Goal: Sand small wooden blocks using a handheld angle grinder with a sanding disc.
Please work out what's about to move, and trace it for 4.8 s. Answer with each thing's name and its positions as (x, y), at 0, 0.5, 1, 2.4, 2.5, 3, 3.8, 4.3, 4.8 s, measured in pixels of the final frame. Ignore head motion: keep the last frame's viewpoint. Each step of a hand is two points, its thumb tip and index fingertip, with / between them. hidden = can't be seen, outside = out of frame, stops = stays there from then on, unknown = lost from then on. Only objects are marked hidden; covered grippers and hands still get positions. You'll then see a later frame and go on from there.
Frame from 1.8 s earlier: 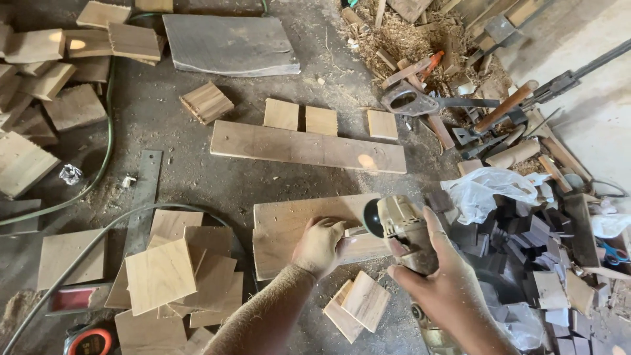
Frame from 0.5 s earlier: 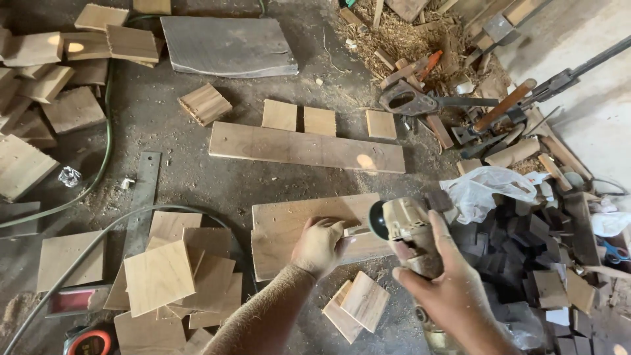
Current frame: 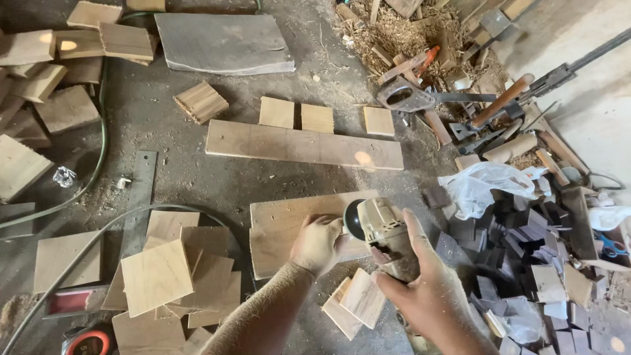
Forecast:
angle grinder with sanding disc: (396, 254) (433, 258) (406, 255) (488, 279) (483, 275) (446, 265) (403, 264) (446, 265) (487, 280)
small square wooden block: (347, 236) (360, 230) (349, 233) (384, 230) (379, 233) (370, 234) (357, 239) (369, 232) (378, 230)
left hand: (345, 237)/(346, 229) (343, 238)/(341, 237) (346, 235)/(350, 231) (373, 231)/(373, 227) (363, 241)/(369, 228) (357, 240)/(354, 236) (357, 242)/(358, 233) (355, 241)/(362, 228) (375, 235)/(377, 206)
right hand: (380, 283)/(411, 213) (411, 275)/(453, 215) (386, 278)/(425, 211) (462, 294)/(507, 238) (458, 290)/(502, 233) (422, 279)/(464, 220) (388, 286)/(417, 221) (423, 277)/(464, 218) (461, 292)/(503, 238)

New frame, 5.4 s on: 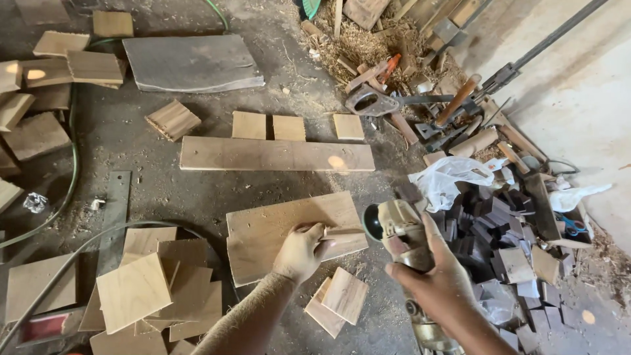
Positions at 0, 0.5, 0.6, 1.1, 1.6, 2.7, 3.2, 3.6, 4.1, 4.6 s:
angle grinder with sanding disc: (413, 256) (399, 251) (394, 250) (364, 251) (399, 250) (387, 255) (392, 257) (431, 264) (442, 271) (427, 265)
right hand: (389, 270)/(430, 213) (379, 266)/(413, 208) (373, 267)/(408, 206) (349, 276)/(375, 210) (377, 266)/(412, 206) (366, 277)/(402, 210) (373, 275)/(407, 210) (405, 279)/(448, 221) (418, 288)/(456, 230) (403, 282)/(447, 222)

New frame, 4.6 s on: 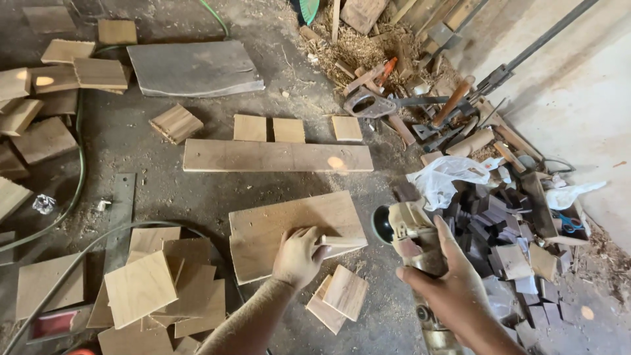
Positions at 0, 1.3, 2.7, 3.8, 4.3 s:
angle grinder with sanding disc: (422, 258) (364, 257) (484, 277) (529, 299) (537, 307)
small square wooden block: (340, 243) (327, 249) (330, 228) (182, 249) (236, 272)
left hand: (324, 247)/(324, 236) (324, 245)/(319, 237) (316, 243)/(320, 226) (202, 264)/(188, 246) (218, 276)/(238, 254)
right hand: (399, 275)/(441, 217) (347, 282)/(375, 215) (467, 292)/(495, 237) (508, 348)/(515, 310) (524, 326)/(521, 281)

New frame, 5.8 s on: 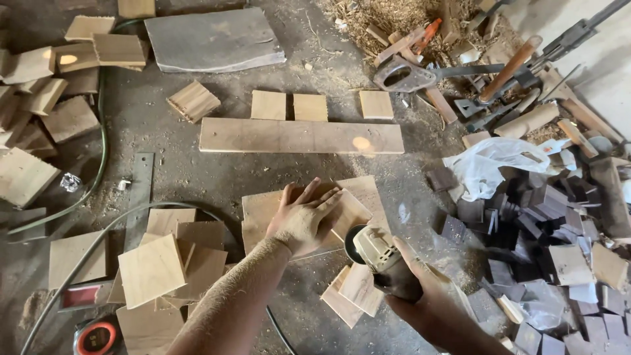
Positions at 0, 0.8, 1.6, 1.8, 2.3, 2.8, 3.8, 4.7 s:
angle grinder with sanding disc: (396, 274) (412, 266) (410, 263) (428, 255) (409, 258) (382, 245) (411, 238) (408, 245)
small square wooden block: (345, 214) (344, 215) (342, 218) (345, 219) (346, 226) (337, 225) (341, 201) (343, 216)
left hand: (334, 220)/(341, 194) (333, 223)/(336, 186) (331, 223)/(338, 196) (328, 224)/(336, 197) (333, 235)/(321, 224) (327, 231)/(315, 187) (339, 237)/(338, 197) (333, 240)/(340, 222)
right hand: (392, 305)/(396, 245) (397, 293)/(419, 224) (395, 286)/(414, 219) (411, 280)/(436, 217) (388, 278)/(420, 218) (370, 269)/(392, 203) (390, 256)/(425, 193) (391, 265)/(422, 209)

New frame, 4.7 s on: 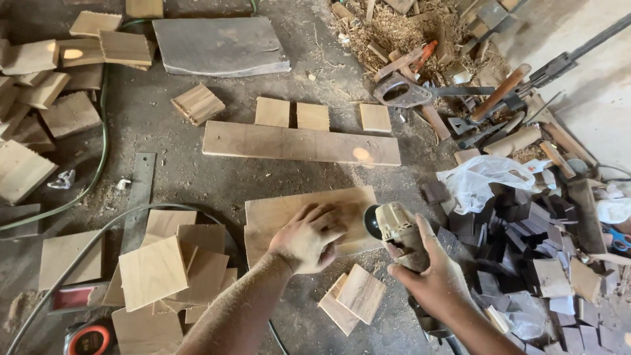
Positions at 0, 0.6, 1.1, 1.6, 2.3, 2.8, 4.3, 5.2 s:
angle grinder with sanding disc: (409, 252) (401, 256) (424, 257) (461, 281) (492, 297) (501, 302) (417, 248) (403, 250)
small square wooden block: (345, 222) (343, 225) (346, 227) (344, 249) (142, 227) stops
small square wooden block with striped grain: (361, 293) (361, 293) (361, 293) (361, 293) (366, 292) (378, 268) (355, 230) (351, 232)
left hand: (336, 246)/(343, 228) (339, 241)/(336, 203) (335, 244)/(346, 212) (344, 268)/(355, 242) (345, 313)/(354, 277) (381, 282)/(379, 261) (350, 236)/(350, 227) (349, 237)/(350, 227)
right hand: (393, 271)/(423, 217) (386, 279)/(412, 217) (402, 274)/(438, 218) (441, 301)/(473, 240) (469, 316)/(507, 257) (482, 323)/(516, 262) (396, 269)/(428, 203) (383, 275)/(415, 201)

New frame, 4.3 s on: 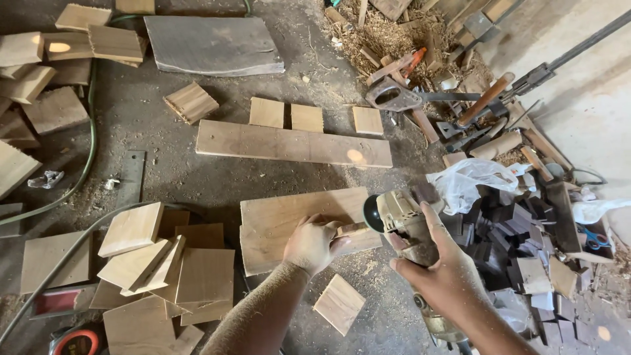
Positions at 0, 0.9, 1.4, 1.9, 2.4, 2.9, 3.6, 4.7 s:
angle grinder with sanding disc: (417, 248) (404, 250) (394, 251) (436, 255) (448, 266) (438, 257) (426, 254) (427, 255)
left hand: (347, 238)/(347, 229) (345, 238)/(346, 229) (345, 238)/(345, 232) (346, 239)/(354, 230) (335, 238)/(337, 221) (356, 238)/(361, 229) (356, 235)/(349, 231) (354, 235)/(349, 229)
right hand: (397, 269)/(426, 204) (385, 275)/(415, 203) (377, 276)/(407, 204) (412, 270)/(449, 207) (423, 284)/(462, 221) (414, 275)/(458, 215) (404, 272)/(438, 211) (402, 270)/(444, 209)

